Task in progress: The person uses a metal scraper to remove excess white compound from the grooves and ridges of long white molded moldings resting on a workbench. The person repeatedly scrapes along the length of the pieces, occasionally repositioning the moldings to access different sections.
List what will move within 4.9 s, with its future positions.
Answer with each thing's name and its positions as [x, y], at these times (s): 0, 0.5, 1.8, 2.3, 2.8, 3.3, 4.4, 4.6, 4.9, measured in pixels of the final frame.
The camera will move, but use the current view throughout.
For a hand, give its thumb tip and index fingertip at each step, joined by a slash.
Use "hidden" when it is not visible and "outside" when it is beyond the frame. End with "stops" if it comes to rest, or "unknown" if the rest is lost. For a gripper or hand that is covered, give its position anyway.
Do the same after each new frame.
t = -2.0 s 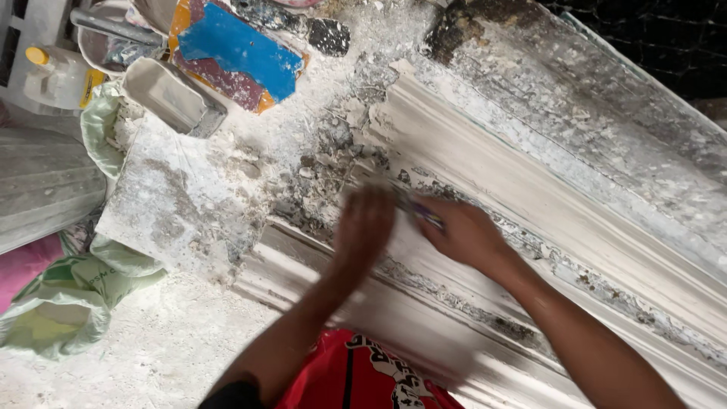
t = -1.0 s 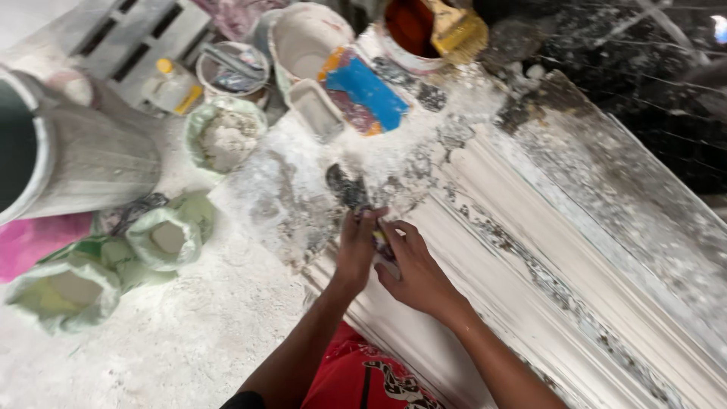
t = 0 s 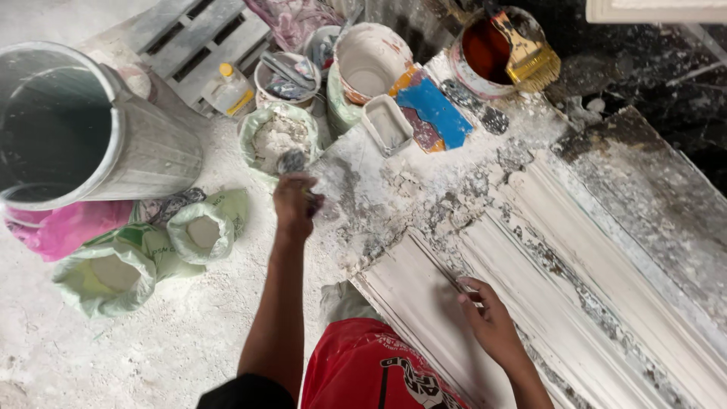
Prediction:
metal scraper with purple handle: [295, 173] [431, 224] [516, 262] [547, 292] [588, 335] [641, 393] outside outside outside
left hand: [306, 181]/[308, 176] [420, 249]/[418, 218] [504, 246]/[520, 264] [537, 283]/[546, 293] [579, 322]/[582, 325] [632, 375]/[639, 387] outside outside outside
right hand: [460, 298]/[459, 281] [479, 335]/[477, 320] outside outside outside outside outside outside outside

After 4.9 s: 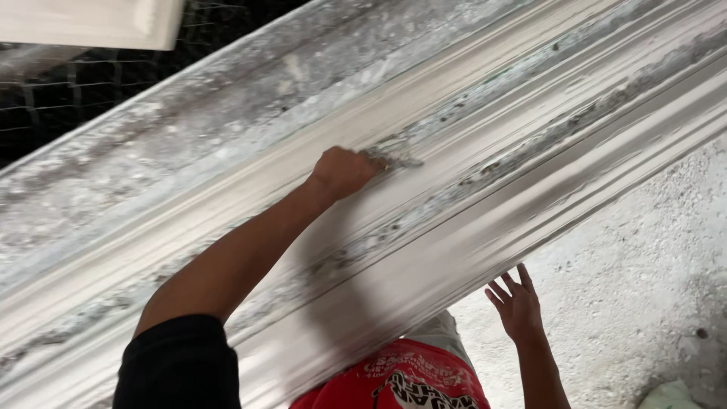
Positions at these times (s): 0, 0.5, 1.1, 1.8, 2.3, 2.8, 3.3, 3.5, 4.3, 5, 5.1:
metal scraper with purple handle: [386, 161] [448, 124] [601, 50] [602, 48] [625, 33] outside outside outside [582, 240] [506, 222] [509, 225]
left hand: [365, 169]/[384, 161] [423, 134]/[440, 122] [573, 61]/[577, 59] [584, 60]/[593, 53] [615, 38]/[615, 30] outside outside outside [600, 259]/[587, 264] [511, 211]/[516, 214] [515, 212]/[518, 214]
right hand: [511, 282]/[520, 264] [585, 230]/[583, 210] [640, 216]/[617, 216] [726, 145]/[708, 140] outside/[710, 139] outside/[703, 144] outside/[714, 137] outside [671, 53]/[665, 46] [716, 116]/[702, 103] [713, 119]/[698, 107]

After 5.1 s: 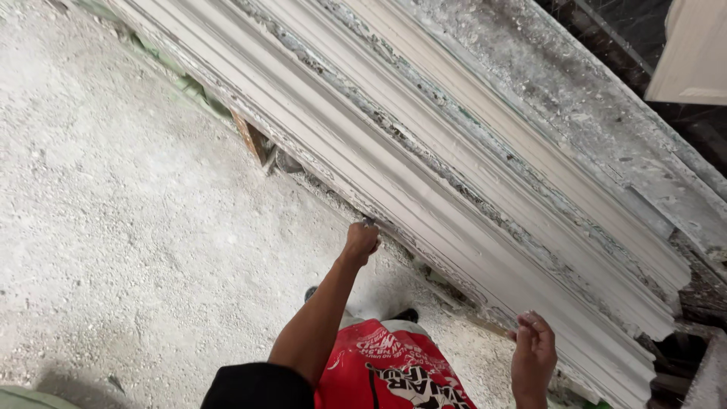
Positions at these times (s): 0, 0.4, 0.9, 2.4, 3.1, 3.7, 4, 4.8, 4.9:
metal scraper with purple handle: [368, 224] [334, 237] [338, 214] outside outside outside outside outside outside
left hand: [381, 223]/[380, 229] [332, 239]/[340, 255] [344, 220]/[342, 220] outside outside outside outside outside outside
right hand: [523, 328]/[527, 314] [490, 305]/[491, 291] [457, 289]/[457, 278] [272, 31]/[276, 29] outside outside outside outside outside

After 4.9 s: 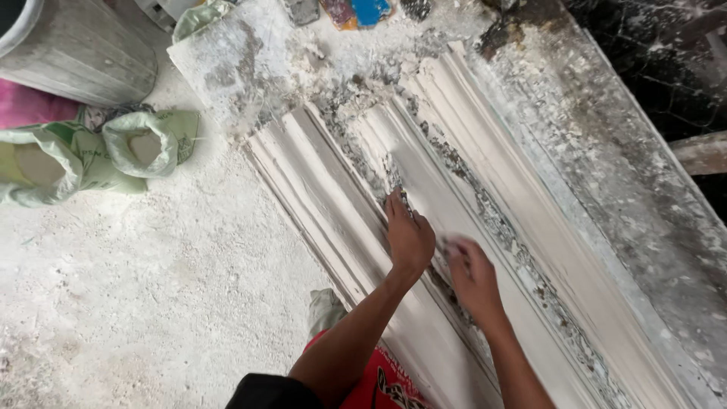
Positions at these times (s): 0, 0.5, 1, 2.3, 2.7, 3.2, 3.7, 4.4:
metal scraper with purple handle: [396, 185] [404, 194] [399, 186] [383, 164] [379, 161] [376, 160] [377, 156] [373, 152]
left hand: [417, 219]/[397, 193] [439, 234]/[404, 201] [440, 229]/[403, 199] [425, 203]/[394, 181] [417, 194]/[386, 171] [416, 188]/[388, 169] [409, 181]/[378, 159] [410, 175]/[380, 156]
right hand: [451, 250]/[449, 239] [406, 192]/[418, 213] [405, 187]/[418, 208] [390, 167]/[404, 186] [386, 160]/[399, 177] [381, 154]/[396, 170] [376, 145]/[390, 163] [380, 146]/[395, 163]

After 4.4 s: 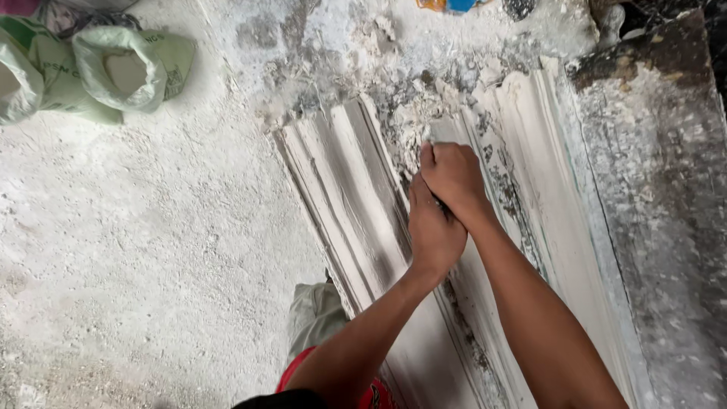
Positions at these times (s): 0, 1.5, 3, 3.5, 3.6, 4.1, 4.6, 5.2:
metal scraper with purple handle: [419, 159] [412, 173] [374, 161] [378, 172] [380, 169] [377, 175] [386, 185] [393, 191]
left hand: [461, 201]/[430, 170] [408, 202]/[401, 172] [359, 170]/[369, 160] [364, 186]/[378, 175] [363, 185]/[376, 175] [352, 189]/[372, 176] [366, 204]/[386, 189] [370, 215]/[388, 194]
right hand: [426, 151]/[435, 171] [519, 313]/[499, 299] [422, 285]/[420, 278] [438, 288]/[435, 277] [444, 291]/[440, 280] [458, 290]/[453, 279] [468, 297]/[461, 285] [465, 300]/[459, 287]

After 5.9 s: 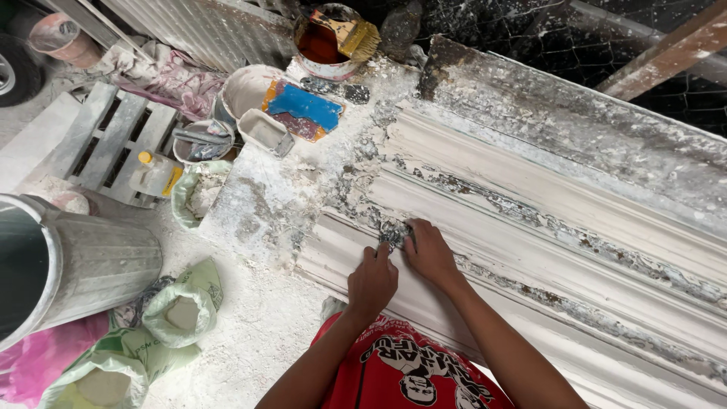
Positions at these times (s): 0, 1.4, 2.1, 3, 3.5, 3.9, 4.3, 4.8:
metal scraper with purple handle: [389, 240] [379, 247] [382, 243] [317, 230] [228, 210] [231, 212] [230, 207] [265, 199]
left hand: [390, 264]/[385, 245] [379, 273]/[374, 254] [383, 267]/[378, 250] [320, 244]/[309, 226] [227, 215]/[226, 213] [227, 209]/[232, 206] [240, 217]/[226, 206] [281, 216]/[263, 201]
right hand: [407, 238]/[410, 222] [404, 239]/[402, 229] [402, 237]/[397, 224] [418, 214]/[416, 202] [405, 221]/[401, 211] [409, 227]/[405, 219] [427, 237]/[423, 230] [422, 239]/[420, 232]

